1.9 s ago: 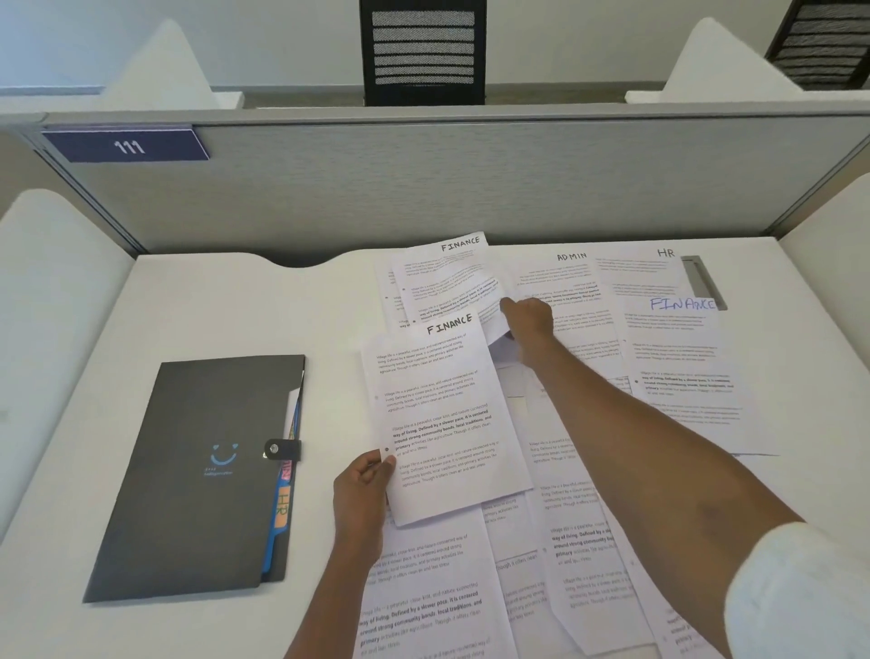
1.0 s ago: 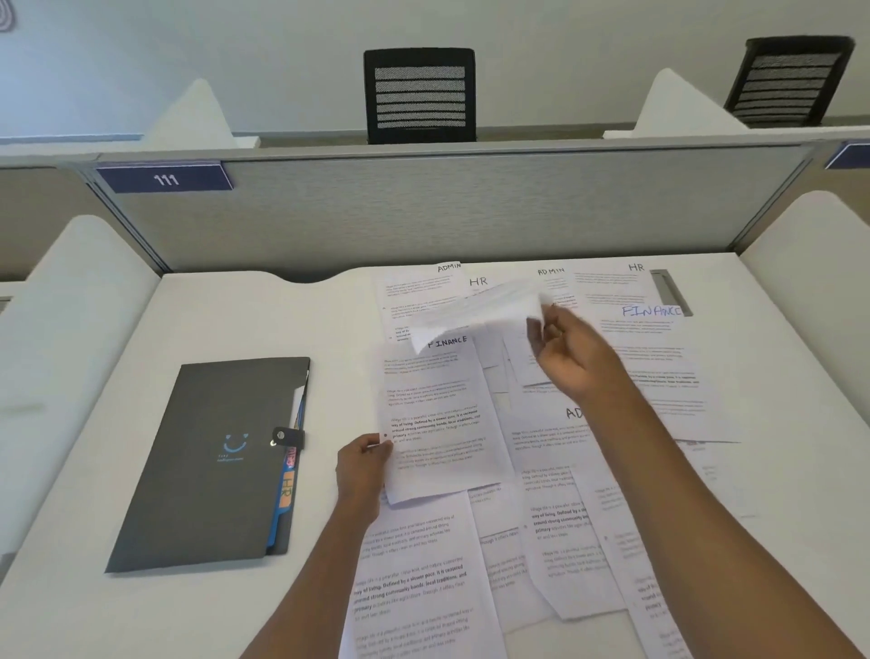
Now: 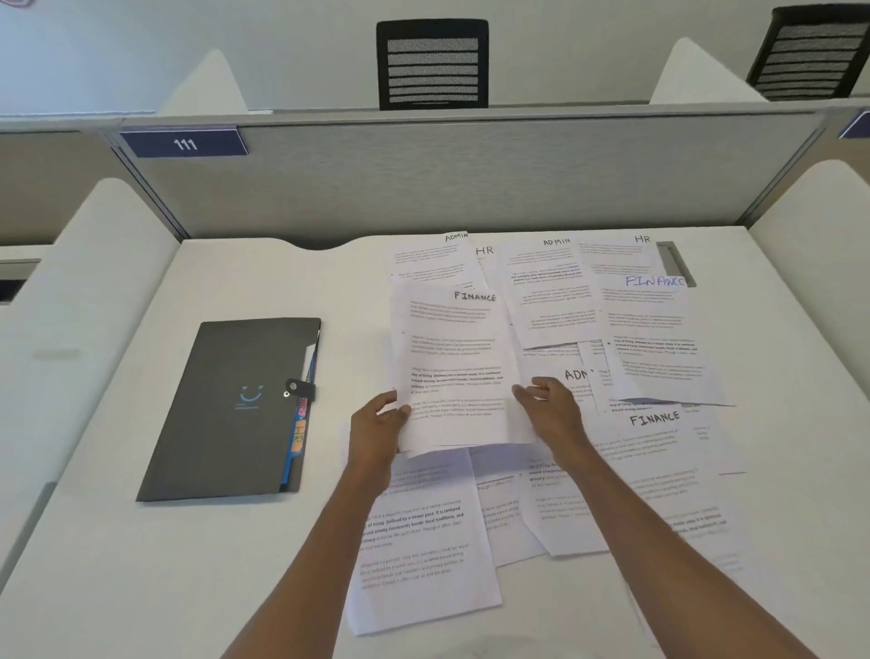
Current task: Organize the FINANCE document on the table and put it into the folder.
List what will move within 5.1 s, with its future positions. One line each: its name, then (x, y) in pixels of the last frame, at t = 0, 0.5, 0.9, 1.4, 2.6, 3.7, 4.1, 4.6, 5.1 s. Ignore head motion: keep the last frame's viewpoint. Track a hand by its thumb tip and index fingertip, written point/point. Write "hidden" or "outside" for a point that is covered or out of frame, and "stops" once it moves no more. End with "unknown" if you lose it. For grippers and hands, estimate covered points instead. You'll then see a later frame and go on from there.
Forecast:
stack of FINANCE papers: (457, 367) (521, 447) (537, 466) (529, 469) (525, 461) (531, 446) (539, 452) (535, 462) (538, 463)
sheet with black FINANCE heading: (421, 537) (421, 537) (421, 537) (409, 510) (424, 436) (527, 444) hidden hidden hidden
sheet with black FINANCE heading: (673, 503) (673, 503) (673, 503) (673, 503) (673, 503) (673, 503) (673, 503) (695, 526) (701, 523)
left hand: (412, 413)/(406, 401) (422, 486)/(416, 473) (401, 516)/(329, 495) (375, 522)/(334, 515) (376, 405)/(376, 398) (476, 448)/(458, 436) (495, 466)/(495, 452) (492, 473)/(491, 461) (492, 474)/(492, 461)
right hand: (517, 390)/(527, 387) (571, 478)/(562, 468) (588, 497)/(578, 488) (579, 494)/(572, 486) (571, 486)/(562, 476) (579, 482)/(572, 466) (643, 472)/(650, 468) (697, 534)/(761, 524) (719, 525)/(752, 528)

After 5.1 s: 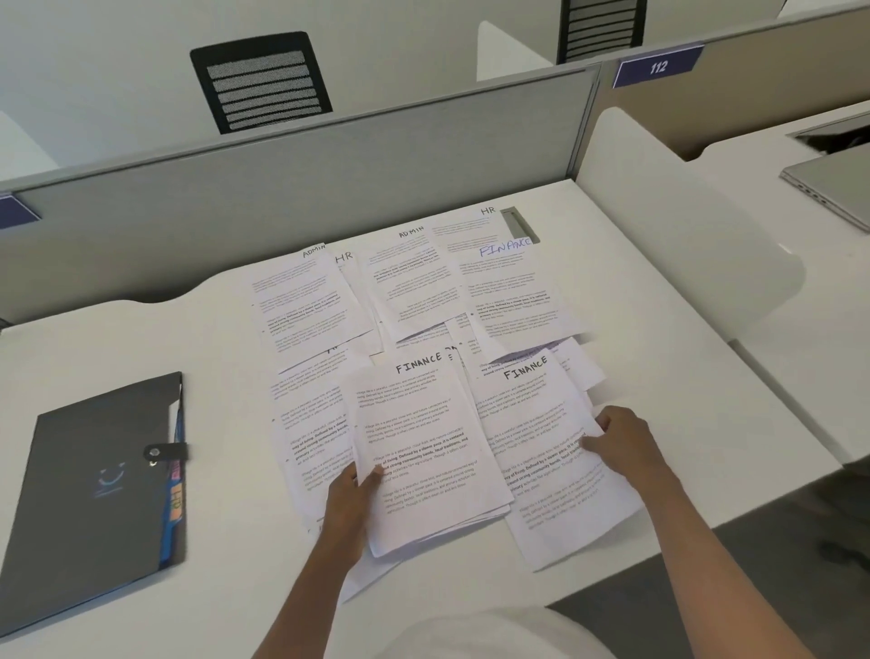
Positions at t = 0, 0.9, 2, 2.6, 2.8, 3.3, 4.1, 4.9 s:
stack of FINANCE papers: (424, 446) (410, 463) (421, 444) (422, 443) (424, 443) (397, 466) (409, 419) (376, 387)
sheet with black FINANCE heading: (546, 454) (494, 361) (420, 443) hidden hidden hidden hidden hidden
sheet with blue FINANCE heading: (515, 298) (515, 298) (515, 298) (516, 300) (516, 310) (452, 393) (413, 418) hidden
left hand: (382, 471)/(382, 459) (380, 469)/(381, 459) (383, 467)/(383, 458) (382, 468)/(383, 462) (383, 466)/(385, 461) (373, 460)/(386, 455) (356, 451)/(364, 438) (358, 411)/(349, 388)
right hand: (584, 448)/(604, 441) (539, 359)/(537, 352) (516, 357)/(497, 324) (509, 347)/(511, 355) (503, 339)/(501, 341) (426, 460)/(424, 456) (446, 397)/(464, 371) (416, 383)/(413, 368)

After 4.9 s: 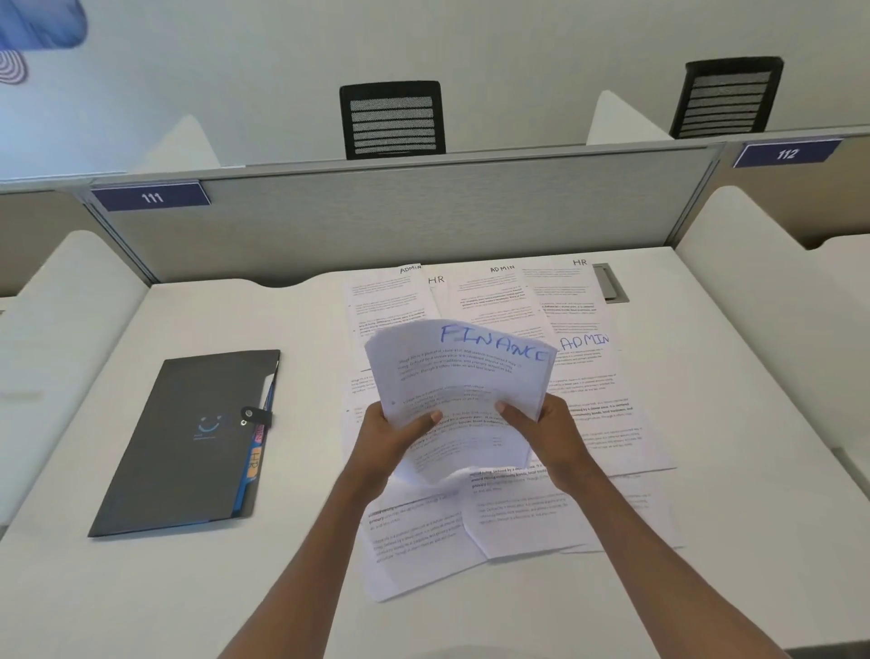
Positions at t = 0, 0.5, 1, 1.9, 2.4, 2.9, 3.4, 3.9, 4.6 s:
stack of FINANCE papers: (459, 401) (470, 412) (474, 421) (419, 416) (356, 417) (326, 427) (303, 419) (274, 399) (235, 390)
dark grey smiley folder: (194, 438) (194, 438) (194, 438) (194, 438) (194, 438) (188, 438) (165, 438) (149, 429) (157, 419)
papers with SPORTS heading: hidden hidden hidden hidden hidden hidden (203, 402) (184, 381) hidden
left hand: (441, 418)/(435, 396) (443, 435)/(434, 414) (454, 459)/(449, 433) (372, 488)/(376, 476) (241, 468)/(229, 459) (239, 456)/(208, 428) (186, 438)/(179, 417) (198, 444)/(156, 403) (142, 439)/(162, 380)
right hand: (497, 406)/(494, 392) (493, 421)/(497, 400) (496, 442)/(498, 421) (454, 436)/(449, 423) (392, 445)/(391, 437) (362, 453)/(363, 443) (338, 443)/(343, 431) (315, 424)/(320, 414) (287, 397)/(290, 378)

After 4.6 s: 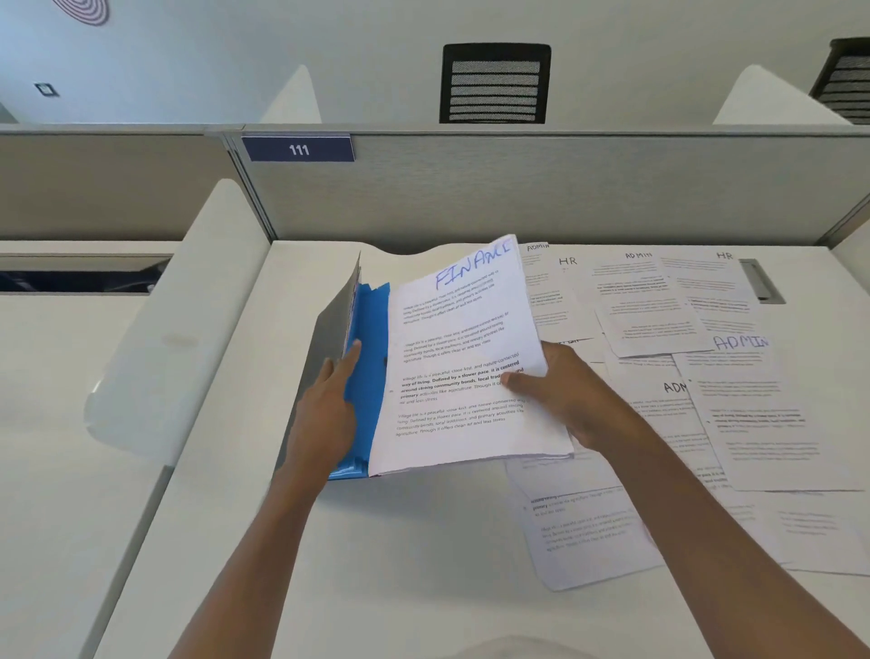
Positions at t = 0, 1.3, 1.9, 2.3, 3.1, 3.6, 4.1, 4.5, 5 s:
stack of FINANCE papers: (459, 361) (442, 345) (415, 371) (399, 363) (409, 375) (409, 375) hidden hidden hidden
dark grey smiley folder: (334, 380) (356, 384) (365, 382) (387, 380) (388, 390) (392, 388) (376, 391) (374, 394) (375, 398)
left hand: (333, 400)/(350, 342) (357, 393)/(361, 349) (370, 396)/(379, 349) (386, 391)/(387, 367) (376, 389)/(390, 353) (386, 390)/(389, 352) (399, 402)/(389, 380) (421, 414)/(389, 385) (408, 398)/(382, 375)
right hand: (503, 374)/(498, 354) (486, 364)/(480, 345) (440, 386)/(433, 370) (400, 379)/(400, 378) (443, 360)/(477, 332) (452, 367)/(478, 367) (426, 377)/(420, 378) (419, 378)/(411, 383) (427, 382)/(416, 385)

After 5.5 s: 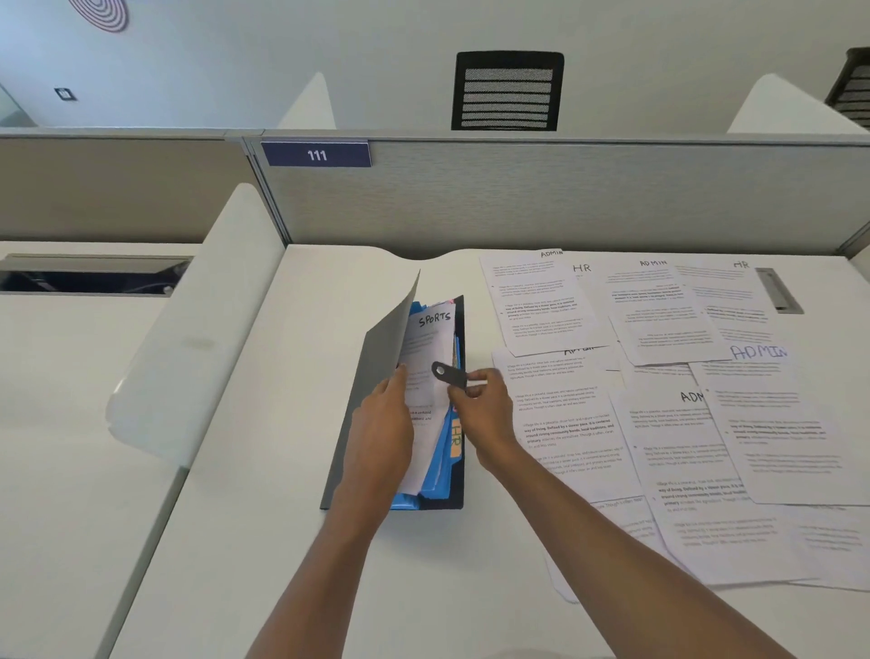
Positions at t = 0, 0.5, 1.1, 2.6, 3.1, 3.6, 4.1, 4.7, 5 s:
dark grey smiley folder: (391, 405) (397, 409) (397, 411) (408, 427) (407, 417) (407, 416) (404, 418) (404, 420) (392, 426)
papers with SPORTS heading: (427, 387) (430, 404) (428, 401) (455, 418) (450, 405) (439, 404) (437, 404) (435, 404) hidden
left hand: (414, 393)/(406, 377) (407, 388)/(422, 404) (395, 399)/(391, 368) (440, 426)/(441, 411) (417, 414)/(440, 398) (421, 402)/(432, 390) (417, 402)/(422, 380) (432, 409)/(425, 395) (437, 423)/(445, 395)
right hand: (451, 383)/(466, 381) (432, 367)/(425, 356) (401, 436)/(404, 390) (459, 409)/(477, 395) (459, 400)/(465, 392) (442, 384)/(446, 393) (442, 390)/(452, 386) (444, 390)/(451, 381) (459, 413)/(472, 400)

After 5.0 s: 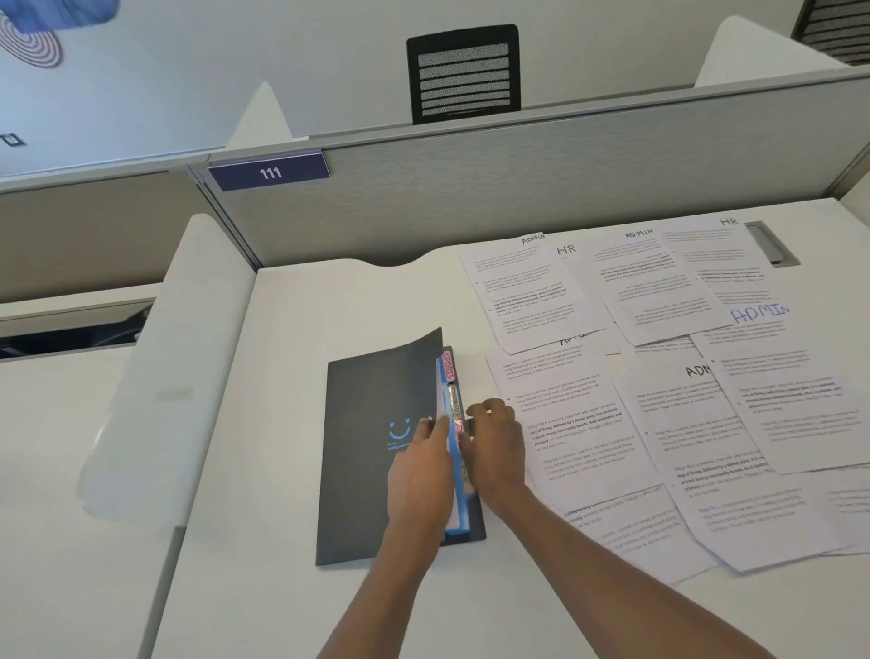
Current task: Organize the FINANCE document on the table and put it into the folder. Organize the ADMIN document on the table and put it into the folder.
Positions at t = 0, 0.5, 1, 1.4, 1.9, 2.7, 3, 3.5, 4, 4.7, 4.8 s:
dark grey smiley folder: (391, 448) (390, 446) (368, 423) (362, 425) stops
sheet with blue ADMIN heading: (783, 387) (783, 387) (783, 387) (783, 387) (783, 387) (771, 385) (781, 383) (832, 356) (724, 341) (604, 406) (604, 408)
left hand: (436, 443)/(441, 411) (452, 481)/(432, 438) (429, 449)/(412, 416) (450, 449)/(450, 448) (647, 444)/(645, 424) (793, 467)/(778, 425) (793, 470)/(779, 428) (787, 462)/(761, 417) (685, 366)/(702, 373) (583, 417)/(584, 409) (581, 418)/(582, 411)
right hand: (459, 426)/(471, 410) (486, 434)/(485, 414) (490, 448)/(481, 430) (584, 430)/(583, 431) (748, 413)/(750, 414) (849, 406)/outside (850, 407)/outside outside (825, 353)/(821, 341) (693, 303)/(719, 291) (690, 306)/(720, 292)

